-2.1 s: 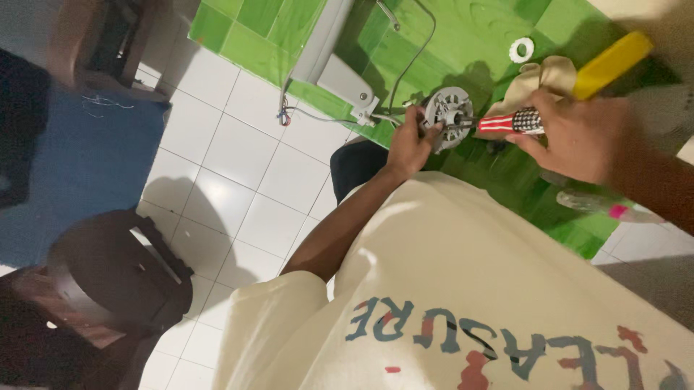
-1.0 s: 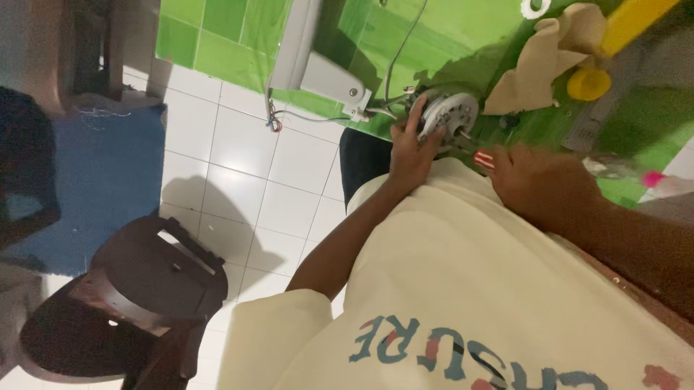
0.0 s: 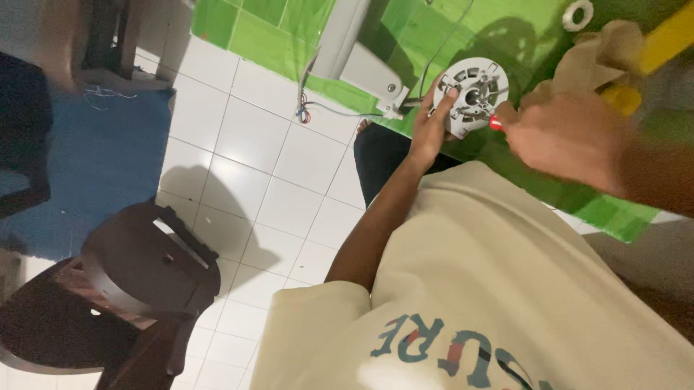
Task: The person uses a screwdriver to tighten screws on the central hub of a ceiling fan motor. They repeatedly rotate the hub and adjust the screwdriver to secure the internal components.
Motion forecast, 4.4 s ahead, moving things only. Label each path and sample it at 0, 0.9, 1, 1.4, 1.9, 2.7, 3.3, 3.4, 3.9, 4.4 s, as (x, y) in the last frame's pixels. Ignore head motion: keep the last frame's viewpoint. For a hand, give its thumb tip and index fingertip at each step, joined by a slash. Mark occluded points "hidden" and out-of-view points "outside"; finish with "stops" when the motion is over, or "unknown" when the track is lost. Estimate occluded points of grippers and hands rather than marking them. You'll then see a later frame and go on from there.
red-handled screwdriver: (497, 122) (478, 137) (478, 140) (490, 157) (480, 210) (538, 136) (535, 135) (533, 135) (533, 131) (554, 104)
round fan motor with white hub: (472, 96) (448, 95) (443, 93) (473, 90) (480, 78) (496, 65) stops
left hand: (451, 97)/(442, 82) (444, 88)/(428, 87) (445, 93)/(415, 81) (469, 101)/(513, 81) (506, 77)/(512, 43) (531, 56)/(506, 33) (524, 57)/(502, 32) (525, 56)/(502, 35) (523, 55)/(500, 34) (520, 55)/(501, 28)
right hand: (521, 135)/(522, 115) (483, 146)/(491, 148) (484, 149)/(484, 142) (487, 169)/(491, 149) (469, 224)/(485, 211) (527, 158)/(549, 132) (526, 158)/(545, 130) (524, 158)/(542, 132) (527, 146)/(543, 125) (564, 122)/(576, 116)

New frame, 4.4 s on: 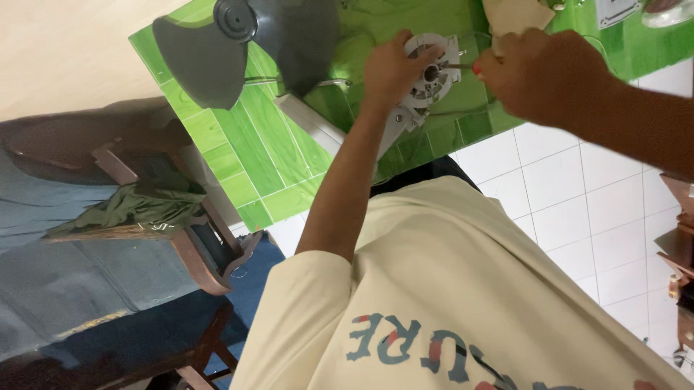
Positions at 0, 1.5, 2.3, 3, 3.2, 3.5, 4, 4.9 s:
red-handled screwdriver: (476, 68) (481, 69) (471, 68) (532, 69) (563, 104) (606, 72) outside outside
round fan motor with white hub: (430, 71) (429, 69) (427, 69) (427, 82) (424, 84) (436, 90) (457, 75) (479, 82)
left hand: (440, 50)/(416, 47) (439, 47)/(419, 38) (437, 47)/(419, 40) (439, 58)/(413, 39) (437, 64)/(413, 56) (451, 89)/(414, 66) (469, 93)/(437, 59) (482, 88)/(451, 55)
right hand: (497, 72)/(504, 60) (473, 86)/(502, 71) (510, 80)/(504, 60) (544, 78)/(539, 80) (547, 122)/(552, 109) (583, 66)/(600, 78) (502, 11)/(506, 7) (421, 13)/(425, 10)

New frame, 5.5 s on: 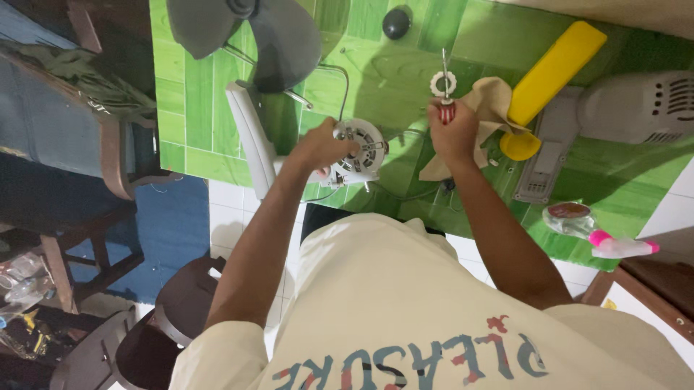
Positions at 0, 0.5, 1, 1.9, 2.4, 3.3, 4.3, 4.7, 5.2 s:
red-handled screwdriver: (447, 106) (505, 126) (594, 135) (543, 133) (509, 152) hidden outside outside (442, 92)
round fan motor with white hub: (358, 151) (356, 153) (366, 149) (366, 143) (373, 141) (359, 146) (364, 143) stops
beige cloth: (484, 119) (462, 157) (453, 22) stops
left hand: (355, 151)/(335, 128) (351, 146)/(336, 131) (349, 140)/(350, 128) (348, 140)/(346, 138) (345, 144)/(344, 140) (331, 149)/(330, 147) (335, 147)/(335, 145) (333, 147)/(334, 144) (343, 146)/(341, 138)
right hand: (432, 107)/(437, 101) (481, 133)/(494, 124) (565, 121)/(567, 135) (518, 128)/(523, 130) (495, 152)/(511, 158) unknown

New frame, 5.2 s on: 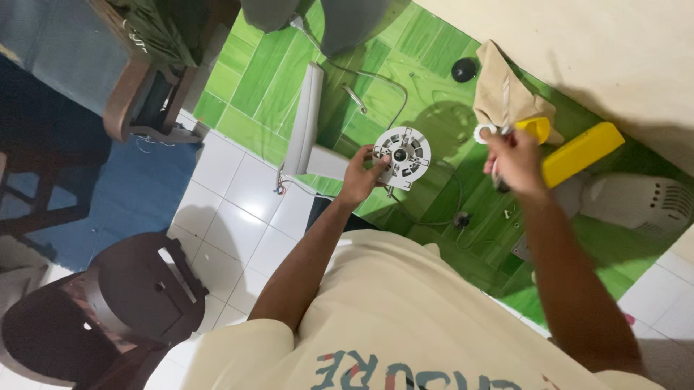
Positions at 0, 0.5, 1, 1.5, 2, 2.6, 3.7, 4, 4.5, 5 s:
red-handled screwdriver: (502, 141) (514, 84) (498, 82) (504, 90) (493, 85) (433, 174) (417, 154) (421, 153) (433, 150) (461, 155)
round fan motor with white hub: (401, 156) (413, 158) (419, 164) (421, 162) (426, 158) (428, 153) (421, 131) (421, 131) (421, 131) (415, 143)
black round fan knob: (464, 70) (464, 70) (488, 70) (500, 65) (481, 61) stops
left hand: (388, 156)/(383, 148) (399, 159)/(393, 150) (408, 162)/(399, 152) (409, 161)/(400, 153) (406, 158)/(398, 149) (402, 174)/(395, 148) outside/(413, 347) (394, 383)/(435, 356) (379, 177)/(375, 152) (416, 159)/(414, 124)
right hand: (484, 134)/(490, 144) (496, 88)/(497, 78) (480, 82)/(489, 82) (488, 91)/(496, 89) (485, 82)/(493, 85) (420, 163)/(422, 157) (413, 148)/(416, 145) (410, 144)/(414, 141) (419, 140)/(423, 134) (438, 146)/(436, 145)

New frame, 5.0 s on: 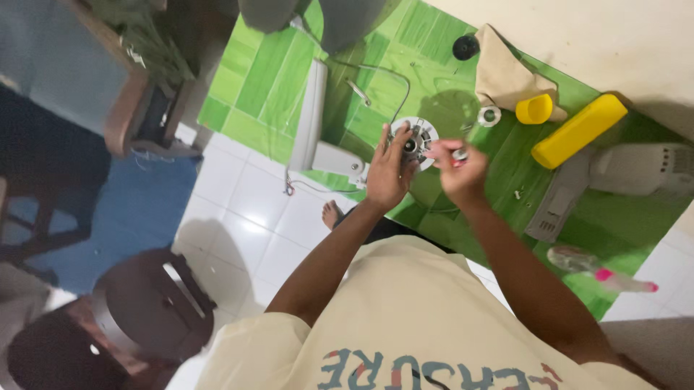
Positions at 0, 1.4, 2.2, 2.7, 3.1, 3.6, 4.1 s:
red-handled screwdriver: (460, 156) (450, 151) (490, 189) (516, 183) (485, 149) (479, 157) (477, 173)
round fan motor with white hub: (412, 145) (423, 152) (429, 152) (439, 152) (440, 156) (444, 164) (443, 181)
left hand: (414, 165)/(407, 131) (421, 168)/(419, 141) (435, 175)/(424, 139) (438, 186)/(431, 132) (435, 198)/(387, 142) (432, 194)/(425, 168) (423, 181)/(424, 179)
right hand: (435, 150)/(433, 148) (431, 160)/(440, 154) (475, 190)/(484, 166) (506, 201)/(513, 184) (463, 150)/(468, 157) (458, 163)/(464, 168) (459, 190)/(466, 165)

